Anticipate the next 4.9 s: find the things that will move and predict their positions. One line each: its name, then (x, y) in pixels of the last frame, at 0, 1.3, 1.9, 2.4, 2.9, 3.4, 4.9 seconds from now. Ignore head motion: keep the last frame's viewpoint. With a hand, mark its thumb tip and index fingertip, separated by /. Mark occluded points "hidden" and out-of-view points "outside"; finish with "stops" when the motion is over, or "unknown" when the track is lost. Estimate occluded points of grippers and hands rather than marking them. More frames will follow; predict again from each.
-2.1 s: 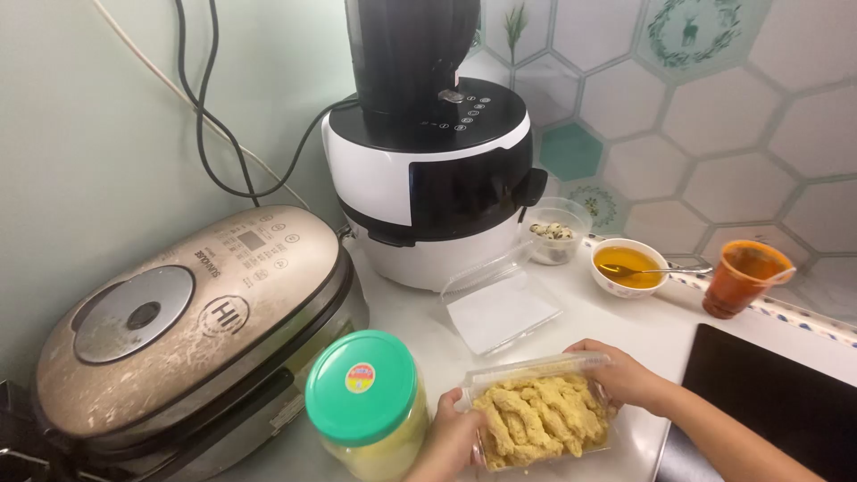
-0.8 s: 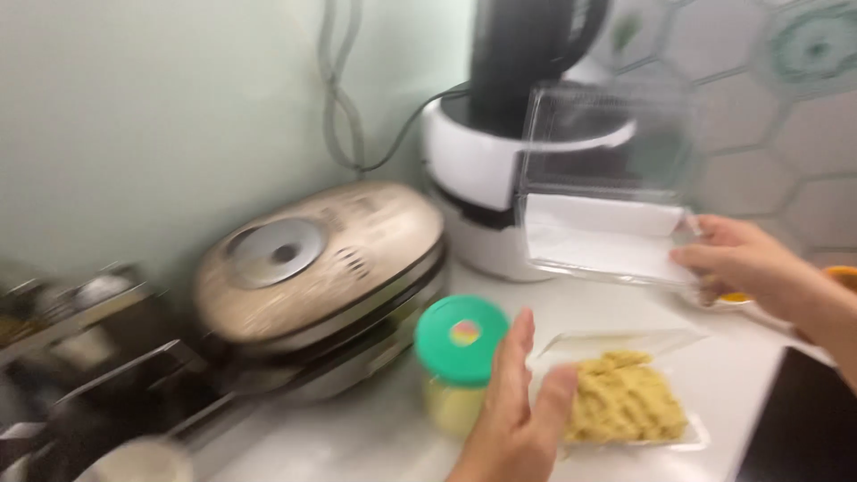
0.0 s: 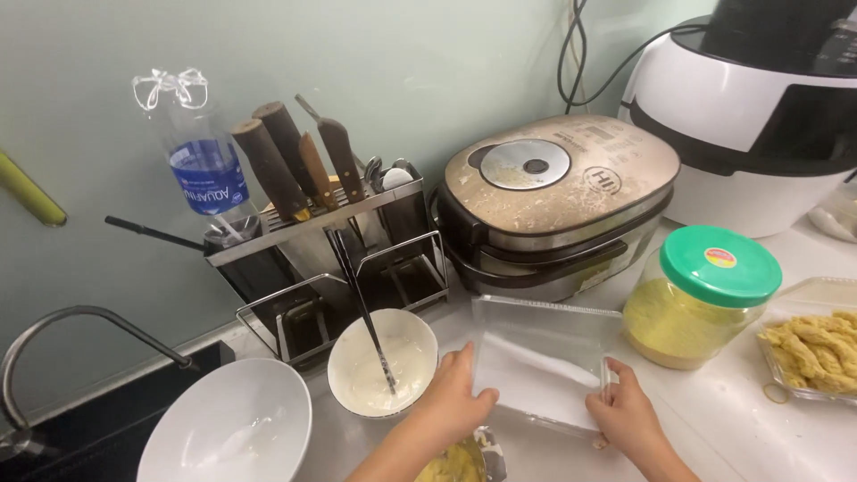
clear plastic box lined with white paper: (540, 375) (487, 371) stops
large white bowl: (228, 431) (228, 431) (258, 449) (237, 454) stops
small bowl of white batter: (383, 363) (383, 363) (383, 363) (383, 363) (392, 360) (255, 374) hidden
pair of black chopsticks: (364, 311) (351, 312) (394, 327) (390, 305) (404, 320) (232, 319) outside
left hand: (488, 393)/(466, 348) (249, 467)/(256, 473) (166, 475)/(175, 480) (354, 426)/(368, 427) (372, 414)/(383, 401) (177, 451)/(236, 403) unknown
right hand: (591, 399)/(608, 363) (350, 322)/(367, 326) (384, 357)/(388, 362) (377, 329)/(377, 334) (391, 333)/(400, 348) (267, 323)/(270, 346) outside

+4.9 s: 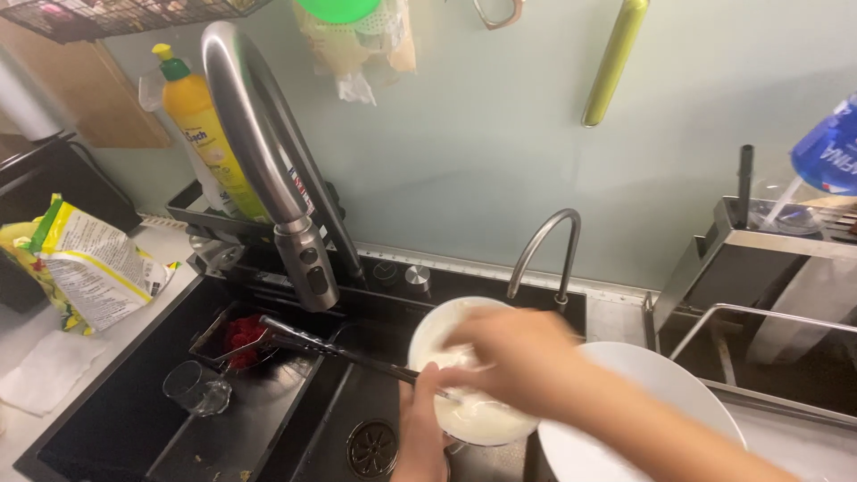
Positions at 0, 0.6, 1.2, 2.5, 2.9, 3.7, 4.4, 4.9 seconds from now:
small bowl of white batter: hidden (484, 345) (503, 341) outside outside outside stops
pair of black chopsticks: (355, 359) (355, 359) (355, 359) (355, 359) outside outside outside outside
right hand: (451, 372)/(455, 354) (558, 347)/(569, 351) (546, 344)/(563, 353) (674, 412)/(651, 376) outside outside outside outside

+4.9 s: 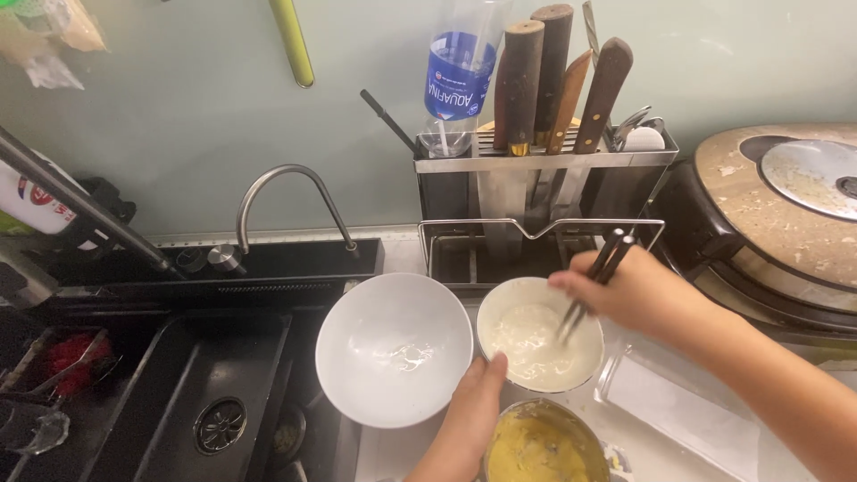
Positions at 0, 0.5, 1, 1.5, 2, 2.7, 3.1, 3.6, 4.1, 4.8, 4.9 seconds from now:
pair of black chopsticks: (593, 284) (561, 292) (573, 298) (586, 275) (616, 292) (608, 291) (570, 294) (569, 272) (560, 297) (553, 295) (580, 266)
left hand: (494, 365)/(497, 371) (490, 440)/(477, 411) (489, 445)/(466, 408) (477, 424)/(482, 426) (471, 417)/(484, 435) (471, 418)/(492, 426) (470, 417)/(494, 430) (462, 415)/(493, 433) (460, 417)/(492, 434) (463, 422)/(492, 435) (471, 421)/(498, 429)
right hand: (552, 287)/(558, 305) (531, 296)/(532, 306) (538, 291)/(547, 315) (555, 274)/(549, 280) (589, 290)/(580, 296) (564, 295)/(565, 313) (541, 284)/(552, 309) (535, 279)/(540, 296) (532, 292)/(540, 311) (518, 295)/(525, 317) (543, 271)/(547, 288)

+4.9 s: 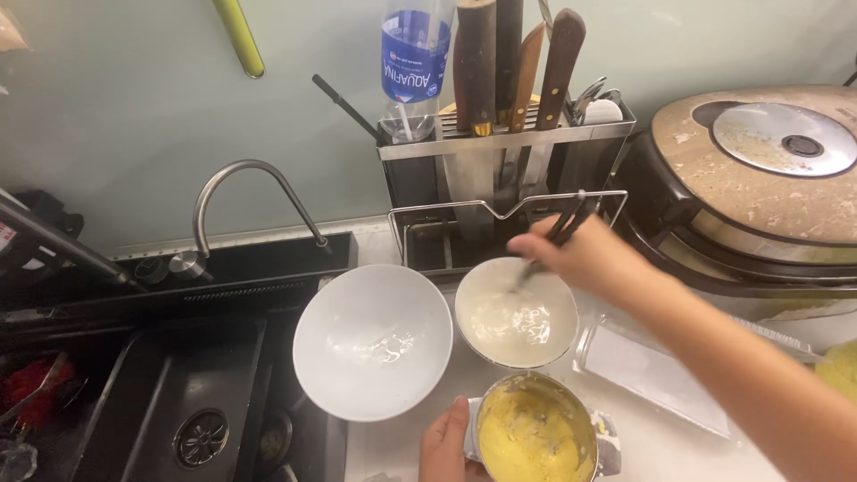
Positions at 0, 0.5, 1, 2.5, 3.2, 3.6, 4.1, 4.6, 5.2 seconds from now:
pair of black chopsticks: (553, 241) (553, 273) (549, 269) (578, 263) (565, 278) (578, 292) (573, 272) (588, 290) (606, 257)
small steel pot of yellow crumbs: (537, 430) (533, 433) (536, 437) (561, 441) stops
clear plastic box of sushi slices: outside outside outside outside outside outside outside (355, 387) (346, 371)
sushi roll slice: hidden hidden hidden hidden outside outside (427, 481) (419, 344) (402, 338)
left hand: (458, 403)/(485, 408) (459, 393)/(479, 404) (461, 394)/(481, 403) outside outside outside (278, 472)/(328, 446) (274, 401)/(341, 360) (269, 418)/(329, 372)
right hand: (517, 248)/(521, 264) (520, 285)/(526, 291) (515, 288)/(513, 287) (537, 272)/(536, 280) (526, 285)/(526, 290) (543, 295)/(544, 304) (537, 281)/(537, 287) (550, 295)/(548, 304) (554, 268)/(547, 276)

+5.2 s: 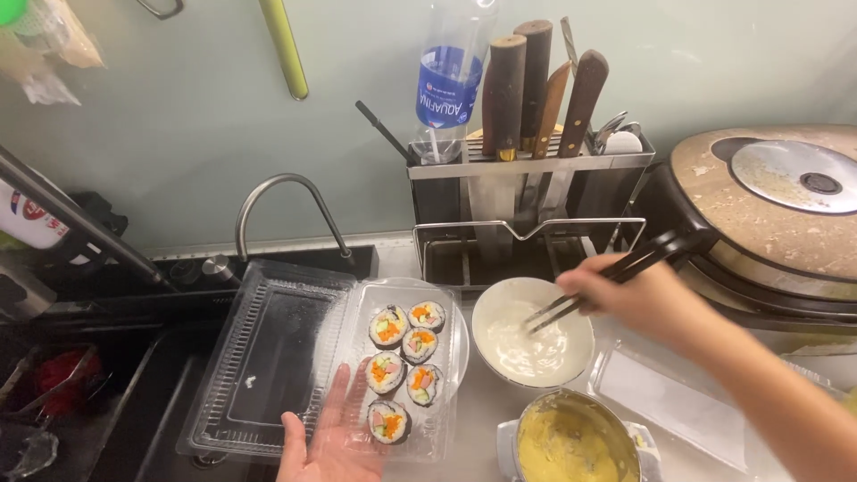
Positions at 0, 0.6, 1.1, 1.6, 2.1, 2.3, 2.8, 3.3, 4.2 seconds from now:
pair of black chopsticks: (619, 276) (645, 305) (634, 302) (629, 333) (634, 334) (636, 327) (664, 310) (660, 316) (625, 373)
small steel pot of yellow crumbs: (577, 443) (577, 443) (577, 443) (577, 443) (577, 443) (577, 443) (577, 443) (577, 443) (579, 462)
clear plastic box of sushi slices: (368, 368) (379, 370) (409, 371) (412, 379) (405, 390) (396, 401) (341, 379) (364, 349) (366, 353)
sushi roll slice: (419, 344) (431, 351) (459, 352) (469, 363) (463, 374) (470, 346) (525, 309) (528, 332) (523, 348)
left hand: (291, 412)/(350, 371) (307, 412)/(364, 372) (337, 410)/(391, 368) (329, 403)/(390, 368) (318, 414)/(387, 378) (312, 426)/(385, 392) (253, 411)/(314, 375) (319, 347)/(294, 330) (489, 443)/(492, 448)
right hand: (568, 284)/(561, 292) (617, 285)/(610, 305) (640, 284)/(626, 288) (608, 324)/(584, 334) (651, 282)/(604, 338) (683, 270)/(627, 321) (733, 262)/(675, 303) (669, 271)/(635, 315) (581, 381)/(577, 374)

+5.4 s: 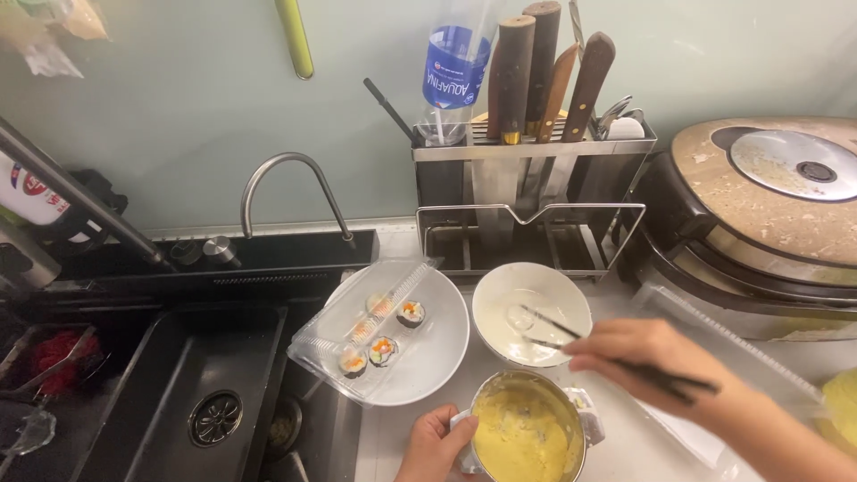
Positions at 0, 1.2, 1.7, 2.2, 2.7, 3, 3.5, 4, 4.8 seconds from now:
pair of black chopsticks: (619, 359) (651, 315) (661, 324) (698, 328) (679, 429) (654, 247) (530, 237) (534, 248) (534, 248)
small steel pot of yellow crumbs: (528, 427) (522, 431) (509, 433) (513, 424) (500, 395) (496, 386) (525, 380) (526, 369) (548, 413)
sushi roll slice: (520, 319) (518, 302) (524, 304) (540, 303) (486, 410) (496, 413) (507, 385) (538, 400) (529, 426)
left hand: (472, 425)/(471, 434) (474, 433)/(476, 431) (452, 424)/(457, 432) (453, 415)/(458, 409) (454, 415)/(450, 366) (452, 387)/(448, 379) (463, 394)/(455, 355) (484, 396)/(479, 362) (497, 419)/(491, 380)
right hand: (579, 365)/(568, 356) (668, 275)/(623, 304) (681, 285)/(633, 313) (717, 287)/(662, 317) (674, 418)/(645, 422) (674, 193)/(649, 249) (513, 256)/(540, 274) (584, 314)/(566, 304) (560, 423)/(507, 388)

